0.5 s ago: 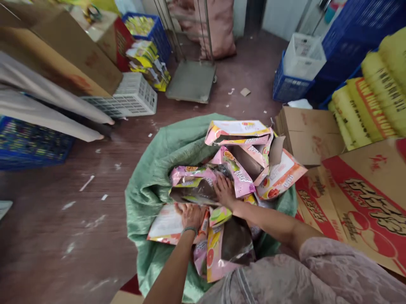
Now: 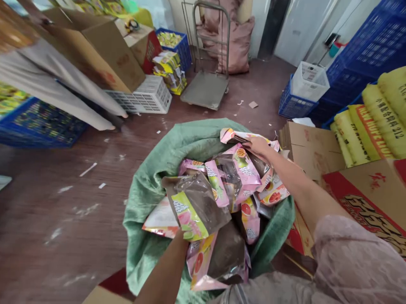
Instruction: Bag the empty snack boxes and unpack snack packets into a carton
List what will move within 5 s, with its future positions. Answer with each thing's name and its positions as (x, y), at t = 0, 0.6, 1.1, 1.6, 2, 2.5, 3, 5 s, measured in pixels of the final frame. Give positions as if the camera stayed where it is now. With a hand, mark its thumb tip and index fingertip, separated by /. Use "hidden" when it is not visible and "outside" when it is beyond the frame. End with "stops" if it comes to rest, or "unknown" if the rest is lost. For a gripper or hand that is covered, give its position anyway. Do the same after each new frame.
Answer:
pink and white snack box: hidden hidden hidden hidden hidden (160, 216) (160, 216) (204, 241)
yellow-edged pink snack box: (247, 139) (255, 146) (250, 143) (287, 175) (284, 179) (288, 244) stops
pink and green snack box: (216, 173) (227, 168) stops
right hand: (246, 142)/(246, 137) (252, 172)/(250, 151) (265, 157)/(262, 147) (283, 182)/(285, 185) (283, 189)/(281, 183) outside (126, 298)/(133, 294) (207, 243)/(216, 229)

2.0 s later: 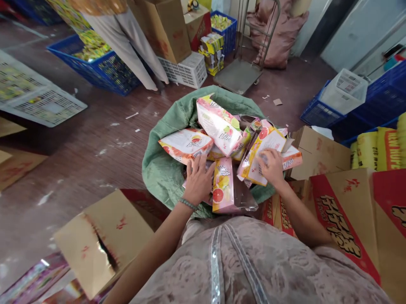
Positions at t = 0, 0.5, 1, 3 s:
pink and white snack box: hidden (167, 167) (167, 167) (192, 201)
yellow-edged pink snack box: (261, 154) (231, 165) stops
left hand: (212, 176)/(215, 165) (172, 206)/(170, 186) (125, 248)/(123, 244) (142, 221)/(125, 218)
right hand: (256, 158)/(258, 155) (200, 190)/(197, 171) (131, 197)/(135, 198) (194, 204)/(205, 196)

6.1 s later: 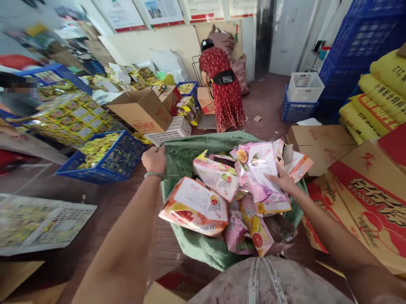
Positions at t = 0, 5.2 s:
green woven sack: (190, 169) (266, 178)
pink and white snack box: (260, 169) (251, 153)
left hand: (162, 149)/(164, 155) (206, 204)/(185, 183)
right hand: (265, 174)/(267, 161) (312, 164)/(309, 166)

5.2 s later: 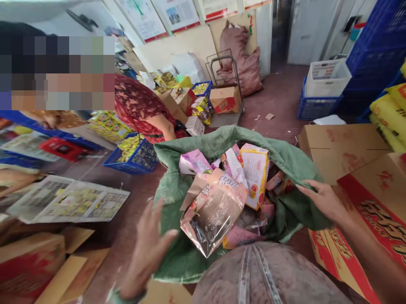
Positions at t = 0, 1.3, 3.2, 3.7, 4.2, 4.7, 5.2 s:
green woven sack: (254, 190) (247, 210) (247, 210) (247, 210) (242, 203) (237, 197) (220, 212)
pink and white snack box: (233, 165) (233, 165) (229, 182) (235, 187) (182, 189) hidden hidden
orange and white snack box: (213, 209) (225, 193) hidden hidden (228, 181) (247, 204) (216, 173)
left hand: (173, 219)/(161, 193) (232, 171)/(220, 155) (202, 192)/(194, 180) (208, 189)/(200, 176) unknown
right hand: (297, 186)/(298, 185) (235, 184)/(237, 175) unknown

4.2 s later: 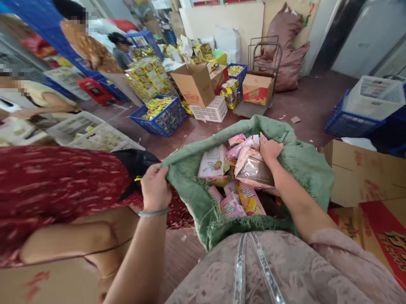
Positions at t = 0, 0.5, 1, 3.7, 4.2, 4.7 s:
green woven sack: (258, 193) (254, 187) (254, 193) (253, 183) (265, 192) (269, 180)
orange and white snack box: (255, 169) (268, 195) (245, 157) (294, 163) (294, 163) hidden
right hand: (263, 135)/(265, 146) (258, 183)/(268, 171) (255, 154)/(257, 158) (322, 151)/(324, 157) (288, 152)/(280, 120) (276, 164)/(269, 164)

